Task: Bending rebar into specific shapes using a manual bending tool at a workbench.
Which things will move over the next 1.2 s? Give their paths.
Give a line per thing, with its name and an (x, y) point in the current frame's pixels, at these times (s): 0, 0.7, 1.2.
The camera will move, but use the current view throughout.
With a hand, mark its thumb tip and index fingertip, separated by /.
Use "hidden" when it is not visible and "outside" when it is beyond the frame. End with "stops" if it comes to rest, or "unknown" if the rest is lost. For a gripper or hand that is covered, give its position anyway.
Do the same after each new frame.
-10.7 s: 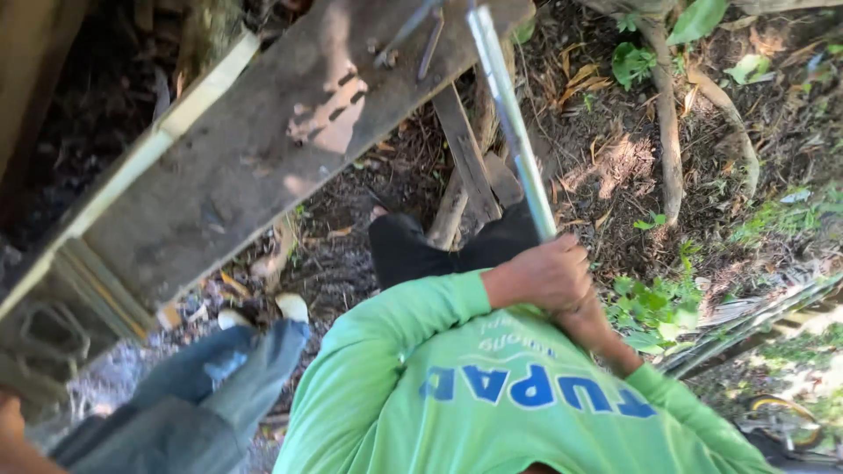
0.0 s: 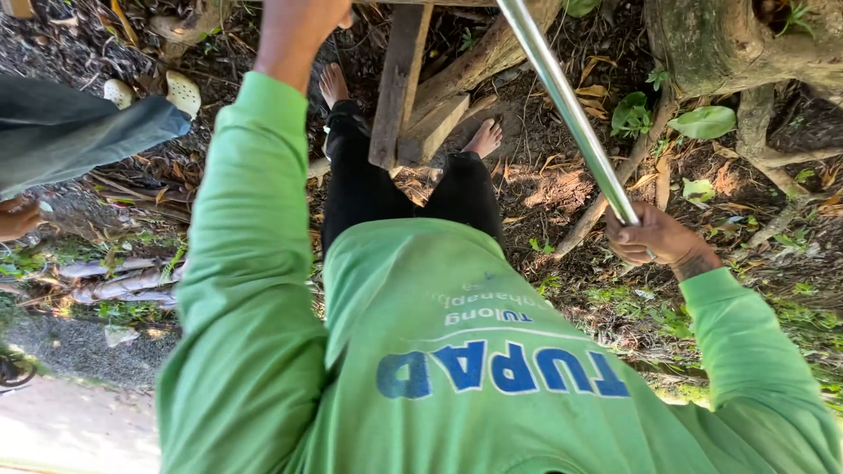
shiny metal pipe: (569, 112) (528, 143) (482, 170)
left hand: (342, 0)/(337, 11) (590, 264)/(567, 254) (441, 312)/(417, 290)
right hand: (615, 245)/(621, 247) (583, 295)/(587, 292) (420, 325)/(423, 306)

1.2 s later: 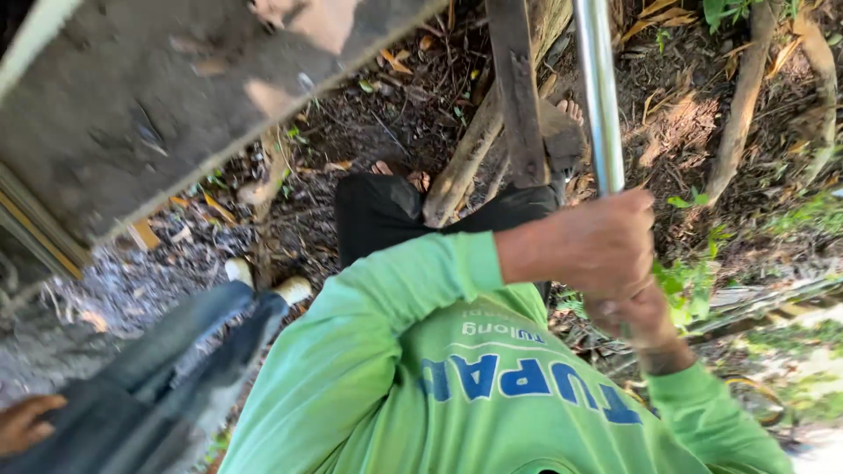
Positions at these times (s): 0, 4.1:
shiny metal pipe: (599, 103) (429, 116)
left hand: (642, 270)/(600, 260) (480, 189)/(472, 195)
right hand: (610, 298)/(599, 277) outside

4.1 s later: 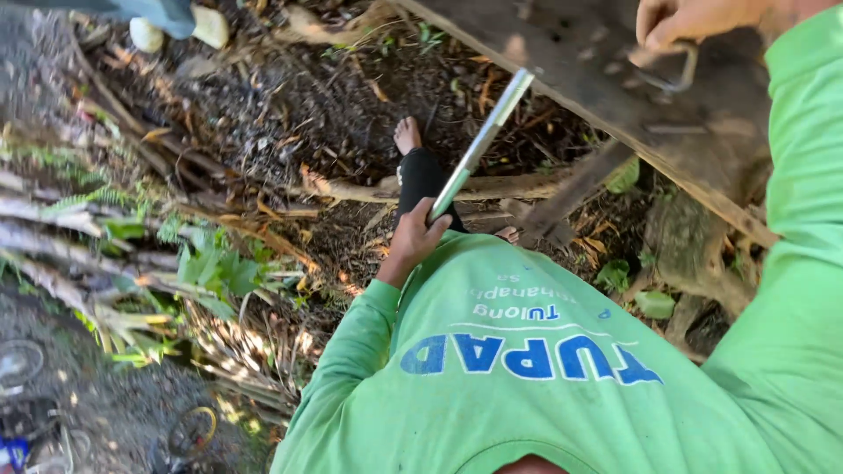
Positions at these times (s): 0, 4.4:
shiny metal pipe: (479, 145) (572, 177)
left hand: (450, 218)/(438, 215) (506, 223)/(501, 203)

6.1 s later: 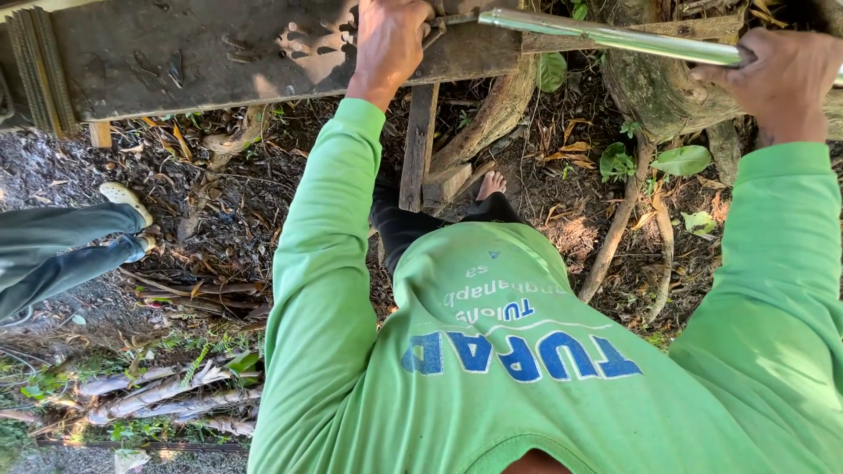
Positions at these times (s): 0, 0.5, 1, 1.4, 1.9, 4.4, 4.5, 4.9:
shiny metal pipe: (652, 43) (608, 16) (610, 24) (606, 35) (600, 27) hidden (624, 161) (532, 95)
right hand: (715, 86)/(757, 83) (685, 26)/(697, 16) (678, 45)/(691, 23) (686, 56)/(693, 21) (676, 61)/(682, 32) unknown

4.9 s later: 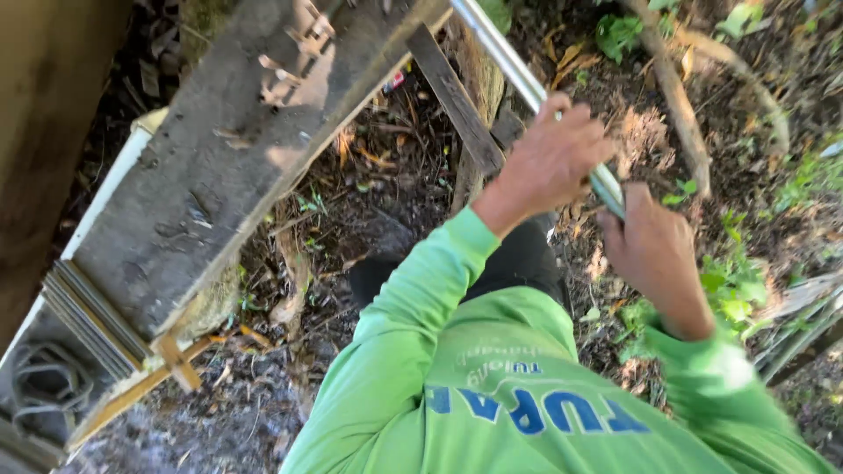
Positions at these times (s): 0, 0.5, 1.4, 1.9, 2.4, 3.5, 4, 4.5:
shiny metal pipe: (535, 96) (524, 79) (526, 129) (555, 57) (564, 38) (570, 28) (573, 23) (577, 19)
short bent rebar piece: hidden outside outside (302, 27) (328, 8) hidden hidden hidden
left hand: (594, 165)/(611, 153) (594, 160)/(592, 160) (440, 79)/(443, 77) (303, 50)/(289, 49) (323, 15)/outside unknown
right hand: (605, 213)/(627, 201) (603, 232)/(606, 234) (618, 225)/(630, 226) (670, 169)/(681, 169) (668, 157)/(683, 153) (681, 139)/(696, 139) (676, 138)/(690, 138) (667, 152)/(676, 156)

